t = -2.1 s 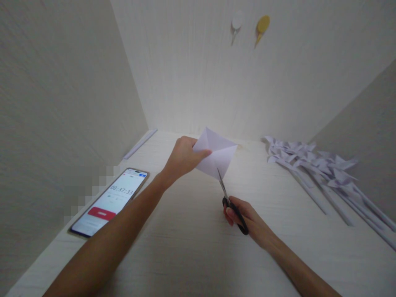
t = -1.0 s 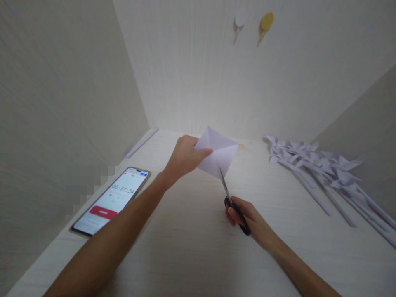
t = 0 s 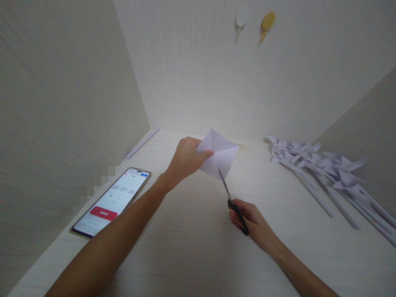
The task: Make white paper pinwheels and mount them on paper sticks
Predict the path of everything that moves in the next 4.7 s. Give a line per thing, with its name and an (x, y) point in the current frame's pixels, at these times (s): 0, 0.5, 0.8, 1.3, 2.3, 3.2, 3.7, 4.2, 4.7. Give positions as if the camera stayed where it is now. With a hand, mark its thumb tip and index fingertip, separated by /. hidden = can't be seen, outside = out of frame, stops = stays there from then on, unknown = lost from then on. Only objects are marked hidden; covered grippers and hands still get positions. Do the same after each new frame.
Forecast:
white paper square: (217, 153) (217, 154) (220, 157) (225, 162) (224, 163) (213, 159) (224, 197) (231, 185) (237, 178)
black-handled scissors: (232, 204) (232, 204) (232, 203) (233, 201) (232, 201) (258, 189) (262, 190) (260, 189) (268, 189)
left hand: (213, 152)/(203, 160) (213, 151)/(205, 160) (216, 154)/(207, 162) (221, 159)/(212, 168) (219, 160)/(212, 167) (209, 157)/(203, 162) (223, 190)/(216, 192) (228, 180)/(225, 168) (234, 178)/(233, 181)
right hand: (227, 209)/(237, 219) (227, 210)/(236, 222) (228, 209)/(236, 222) (229, 206)/(236, 222) (228, 207)/(236, 220) (239, 193)/(242, 197) (241, 193)/(251, 194) (239, 194)/(250, 197) (244, 192)/(255, 196)

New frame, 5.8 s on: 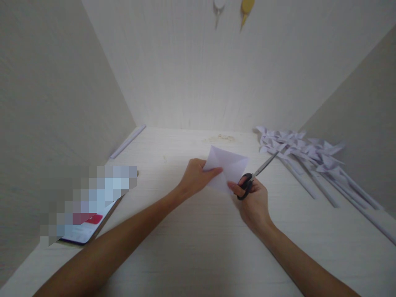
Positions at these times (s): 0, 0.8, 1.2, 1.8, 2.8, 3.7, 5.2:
white paper square: (225, 169) (196, 135) (200, 139) (204, 142) (204, 142) (204, 142) (211, 149)
black-handled scissors: (253, 177) (224, 190) (223, 191) (222, 192) (222, 190) stops
left hand: (222, 169)/(217, 176) (194, 137)/(189, 139) (198, 142)/(192, 144) (200, 145)/(194, 150) (201, 145)/(196, 149) (200, 144)/(195, 148) (207, 151)/(200, 158)
right hand: (229, 184)/(240, 186) (223, 198)/(223, 207) (220, 200)/(221, 209) (219, 200)/(225, 212) (224, 198)/(225, 213) (222, 200)/(228, 212) (222, 199)/(227, 209)

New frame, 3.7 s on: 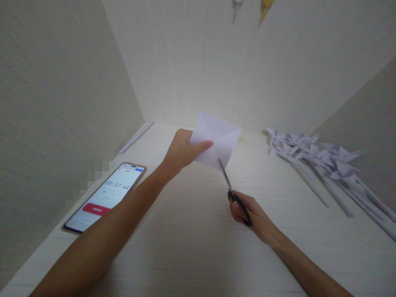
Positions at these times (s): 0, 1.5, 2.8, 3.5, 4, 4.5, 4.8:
white paper square: (215, 141) (222, 149) (223, 182) (237, 170) (233, 172) (216, 147) (207, 136)
black-handled scissors: (232, 192) (233, 190) (255, 180) (265, 176) (259, 178) (255, 176) (236, 190)
left hand: (212, 143)/(205, 147) (218, 151)/(210, 157) (221, 181)/(213, 184) (228, 168)/(222, 155) (234, 173)/(230, 171) (217, 147)/(211, 147) (207, 138)/(202, 135)
right hand: (231, 202)/(236, 214) (232, 200)/(235, 211) (238, 189)/(251, 190) (246, 183)/(260, 189) (240, 187)/(254, 191) (251, 182)/(246, 193) (237, 202)/(234, 210)

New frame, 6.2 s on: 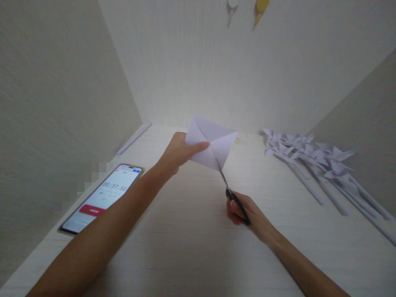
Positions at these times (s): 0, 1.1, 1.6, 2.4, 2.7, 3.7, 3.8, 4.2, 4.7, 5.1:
white paper square: (210, 143) (210, 142) (219, 151) (214, 146) (199, 135) (234, 172) (233, 172) (230, 173) (211, 146) (205, 137)
black-handled scissors: (230, 191) (229, 192) (230, 190) (228, 193) (236, 187) (265, 177) (264, 178) (260, 179) (249, 178) (230, 189)
left hand: (211, 143)/(206, 142) (209, 144)/(205, 141) (217, 152)/(213, 151) (213, 147)/(207, 146) (199, 137)/(195, 137) (232, 174)/(229, 167) (232, 174)/(229, 174) (233, 174)/(230, 172) (213, 147)/(208, 146) (205, 140)/(202, 138)
right hand: (231, 199)/(232, 213) (226, 201)/(234, 212) (230, 198)/(232, 210) (225, 201)/(233, 212) (228, 196)/(232, 202) (243, 183)/(255, 189) (241, 183)/(254, 190) (237, 185)/(250, 192) (238, 184)/(240, 194) (225, 198)/(232, 204)

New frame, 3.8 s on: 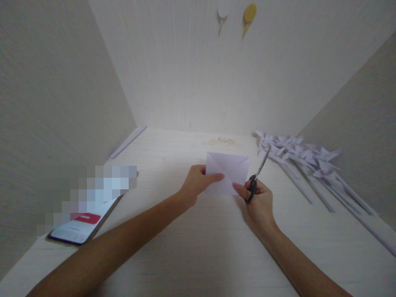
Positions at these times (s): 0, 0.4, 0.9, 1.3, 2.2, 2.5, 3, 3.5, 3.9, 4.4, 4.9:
white paper square: (226, 173) (223, 174) (205, 148) (199, 140) (206, 145) (206, 145) (207, 146) (211, 152) (211, 151) (213, 154) (203, 142)
black-handled scissors: (256, 178) (253, 180) (242, 179) (224, 190) stops
left hand: (226, 176)/(223, 175) (226, 176)/(224, 174) (206, 149)/(202, 149) (199, 143)/(196, 140) (206, 148)/(202, 146) (205, 148)/(202, 146) (207, 149)/(203, 148) (211, 153)/(208, 151) (211, 153)/(207, 150) (212, 155)/(209, 152) (203, 146)/(200, 143)
right hand: (234, 184)/(247, 191) (231, 186)/(243, 192) (232, 185)/(234, 194) (219, 199)/(226, 205) (219, 201)/(226, 208) stops

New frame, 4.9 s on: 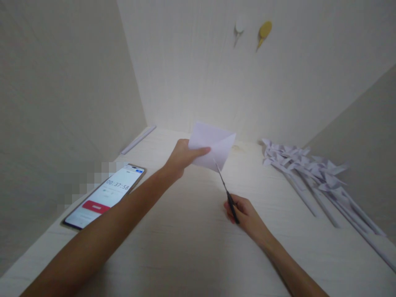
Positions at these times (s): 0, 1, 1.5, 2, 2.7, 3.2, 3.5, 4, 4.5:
white paper square: (212, 146) (220, 179) (222, 176) (214, 174) (208, 170) (211, 170) stops
black-handled scissors: (227, 192) (240, 184) (242, 184) (237, 181) (239, 180) (237, 181) (237, 181) (238, 182) (234, 183)
left hand: (212, 149)/(208, 147) (223, 181)/(217, 182) (226, 184)/(223, 175) (216, 178)/(210, 171) (213, 177)/(207, 168) (216, 178)/(211, 173) (217, 179)/(212, 172) (216, 179)/(214, 178) (218, 179)/(215, 175)
right hand: (223, 202)/(229, 213) (223, 191)/(226, 183) (225, 188)/(230, 182) (219, 191)/(228, 191) (224, 188)/(231, 191) (220, 191)/(226, 192) (221, 190)/(227, 190) (223, 186)/(225, 191) (220, 189)/(227, 194)

